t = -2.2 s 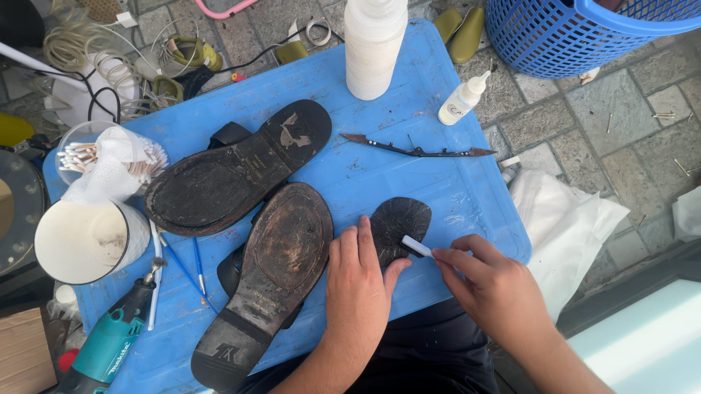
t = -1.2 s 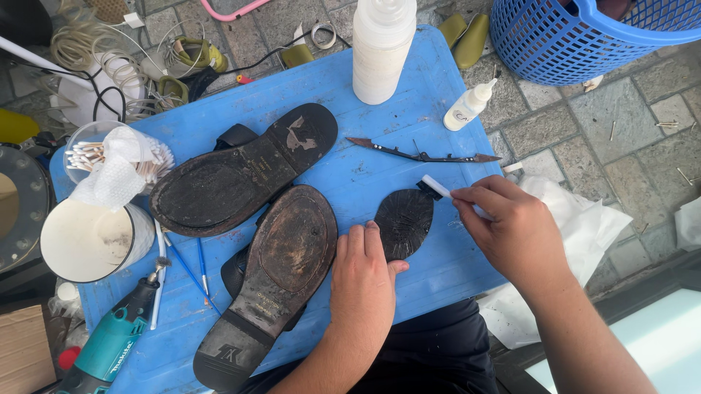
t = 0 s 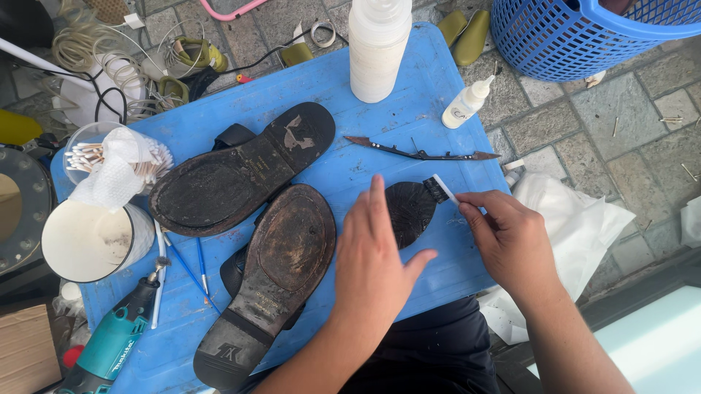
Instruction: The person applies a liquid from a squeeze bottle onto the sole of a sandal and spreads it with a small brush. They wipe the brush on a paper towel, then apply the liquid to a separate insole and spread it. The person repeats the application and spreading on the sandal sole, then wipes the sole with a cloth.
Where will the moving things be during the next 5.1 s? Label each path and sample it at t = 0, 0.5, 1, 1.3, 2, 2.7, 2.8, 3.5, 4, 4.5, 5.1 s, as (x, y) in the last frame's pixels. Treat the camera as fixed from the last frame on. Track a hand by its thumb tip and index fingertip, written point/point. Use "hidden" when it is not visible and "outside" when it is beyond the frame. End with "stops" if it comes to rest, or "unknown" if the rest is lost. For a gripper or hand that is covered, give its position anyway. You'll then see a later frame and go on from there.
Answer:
white toothbrush with black bristles: (459, 205) (488, 187) (467, 245) (471, 243) (435, 234) (495, 239) (467, 249) (424, 238) (504, 227) (503, 218) (414, 211)
black oval sole piece: (405, 214) (410, 222) (399, 232) (396, 235) (387, 243) (392, 253) (395, 249) (328, 211) (286, 77) (295, 89) (285, 95)
left hand: (433, 258)/(373, 181) (432, 241)/(395, 171) (429, 227)/(384, 188) (325, 216)/(378, 194) (329, 214)/(389, 190) (338, 212)/(390, 210) (339, 213)/(389, 204) (272, 146)/(317, 142) (253, 17)/(259, 30) (262, 36)/(260, 46) (221, 106)/(215, 128)
right hand: (465, 208)/(462, 198) (496, 192)/(493, 181) (436, 257)/(432, 241) (440, 251)/(436, 242) (441, 246)/(451, 238) (472, 245)/(457, 227) (442, 262)/(430, 237) (407, 251)/(386, 211) (498, 231)/(471, 207) (504, 214)/(476, 196) (398, 219)/(382, 205)

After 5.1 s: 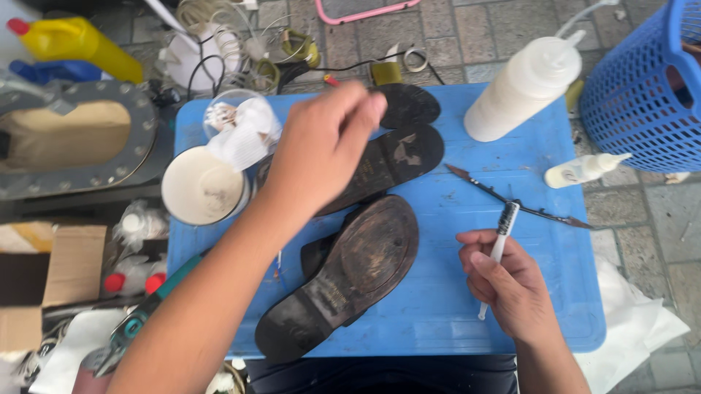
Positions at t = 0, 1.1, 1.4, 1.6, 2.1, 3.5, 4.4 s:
white toothbrush with black bristles: (496, 256) (422, 275) (427, 244) (416, 243) (401, 270) (298, 272) (310, 268)
large white squeeze bottle: (522, 89) (522, 89) (522, 89) (522, 89) (522, 89) (496, 195) (484, 205)
left hand: (378, 108)/(357, 124) (357, 275)/(349, 247) (344, 290)/(324, 262) (377, 326)/(324, 247) (383, 311)/(351, 259) (337, 288)/(310, 283) (341, 292)/(319, 274)
right hand: (478, 259)/(462, 240) (438, 275)/(415, 260) (429, 259)/(423, 233) (430, 258)/(416, 237) (412, 281)/(403, 262) (495, 224)/(499, 168) (451, 225)/(507, 173)

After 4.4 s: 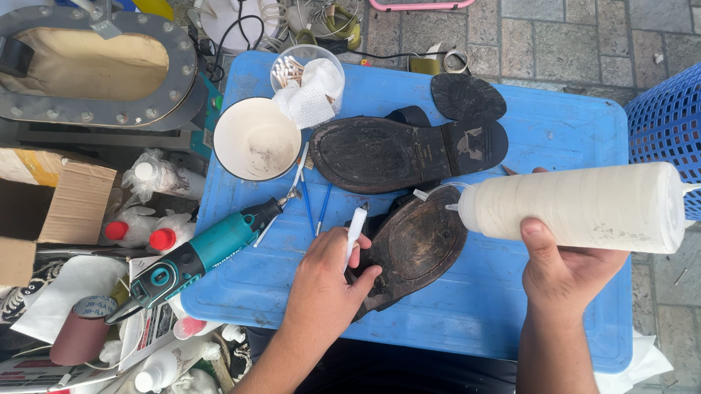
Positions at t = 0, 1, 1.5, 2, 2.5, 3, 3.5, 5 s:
white toothbrush with black bristles: (350, 243) (349, 242) (348, 242) (329, 243) (318, 238) (323, 233) (349, 264) (425, 268)
large white squeeze bottle: (570, 207) (543, 211) (522, 223) (511, 240) (525, 257) (547, 230) (547, 192) (597, 129)
left hand: (379, 272)/(360, 250) (377, 272)/(360, 250) (369, 268)/(360, 249) (347, 262)/(346, 247) (340, 258)/(330, 255) (338, 240)/(340, 251) (354, 243)/(362, 252) (434, 258)/(441, 264)
right hand: (529, 221)/(590, 180) (503, 217)/(565, 182) (490, 233)/(535, 200) (480, 254)/(525, 212) (499, 269)/(532, 233) (565, 235)/(552, 212) (595, 190)/(530, 172) (568, 218)/(524, 210)

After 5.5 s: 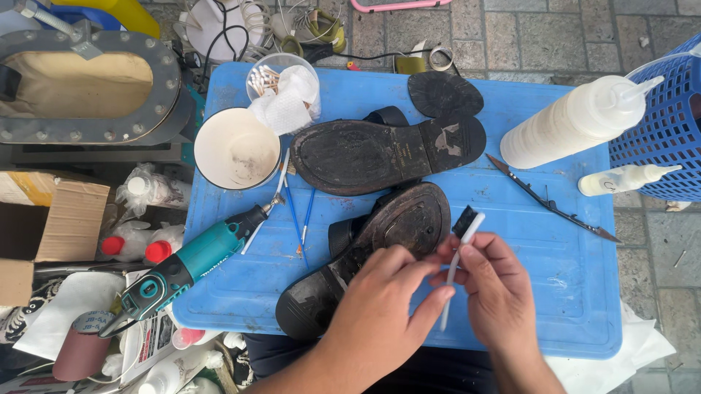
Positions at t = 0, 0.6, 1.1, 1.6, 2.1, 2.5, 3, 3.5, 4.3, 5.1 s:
white toothbrush with black bristles: (455, 266) (435, 224) (421, 230) (436, 222) (429, 218) (427, 220) (421, 223) (415, 227) (405, 237) (398, 244)
left hand: (447, 296)/(430, 264) (385, 306)/(347, 226) (384, 305)/(354, 228) (384, 306)/(355, 228) (383, 305)/(353, 227) (382, 304)/(353, 227) (378, 304)/(353, 227) (378, 303)/(353, 228) (374, 304)/(353, 224) (361, 307)/(356, 219)
right hand: (466, 250)/(456, 245) (432, 234)/(438, 229) (422, 236)/(429, 231) (436, 227)/(441, 221) (429, 223)/(434, 219) (426, 226)/(431, 220) (420, 230)/(425, 223) (416, 234)/(419, 224) (407, 247)/(411, 235) (401, 254)/(402, 241)

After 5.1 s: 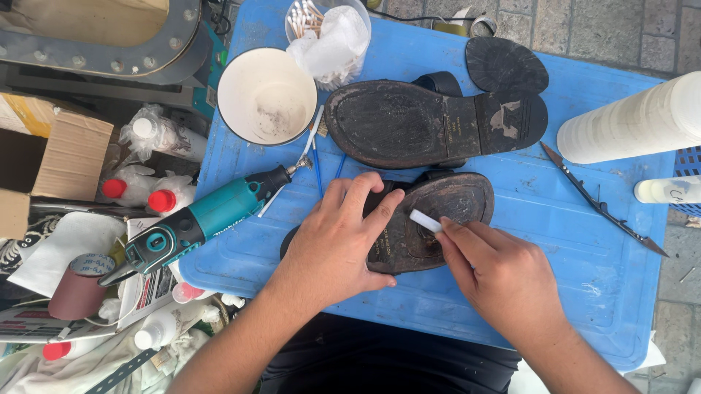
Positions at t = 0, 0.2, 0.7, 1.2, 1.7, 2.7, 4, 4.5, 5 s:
white toothbrush with black bristles: (439, 229) (442, 231) (445, 225) (439, 236) (440, 248) (436, 242) (429, 254) (442, 257) (465, 250)
black sandal with worn brown sole: (392, 228) (393, 228) (392, 228) (392, 228) (392, 228) (392, 229) (385, 234) (385, 238) (406, 221)
left hand: (388, 290)/(397, 196) (386, 289)/(399, 196) (385, 290)/(399, 197) (383, 288)/(399, 195) (382, 288)/(400, 197) (377, 284)/(405, 196) (356, 271)/(300, 213) (324, 264)/(286, 267) (358, 183)/(325, 175)
right hand: (441, 241)/(444, 227) (445, 243)/(446, 226) (454, 241)/(451, 218) (447, 251)/(444, 230) (448, 258)/(442, 238) (451, 253)/(440, 235) (443, 263)/(431, 247) (451, 266)/(448, 253) (469, 257)/(473, 245)

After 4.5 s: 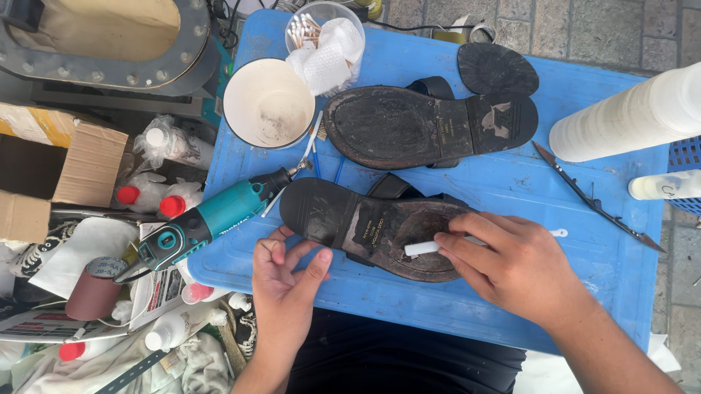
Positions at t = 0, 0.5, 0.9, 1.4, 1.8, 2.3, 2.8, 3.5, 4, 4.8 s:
white toothbrush with black bristles: (437, 246) (458, 238) (486, 239) (476, 239) (462, 239) (457, 242) (462, 250) (458, 248) (460, 257) (458, 263)
black sandal with worn brown sole: (383, 230) (402, 212) (443, 196) (447, 190) (441, 189) (438, 190) (439, 188) stops
left hand: (325, 255)/(289, 258) (355, 176)/(324, 169) (407, 150)/(386, 139) (420, 137)/(401, 118) (421, 132)/(398, 87) (423, 129)/(404, 86) (424, 126)/(407, 84) (434, 117)/(420, 75) (434, 115)/(420, 74) (438, 112)/(426, 71)
right hand: (447, 255)/(442, 242) (463, 246)/(466, 233) (489, 245)/(494, 236) (478, 247)/(482, 236) (467, 243)/(470, 234) (464, 245)/(465, 235) (467, 255)/(466, 242) (466, 255)/(465, 241) (467, 261)/(466, 248) (468, 264)/(464, 252)

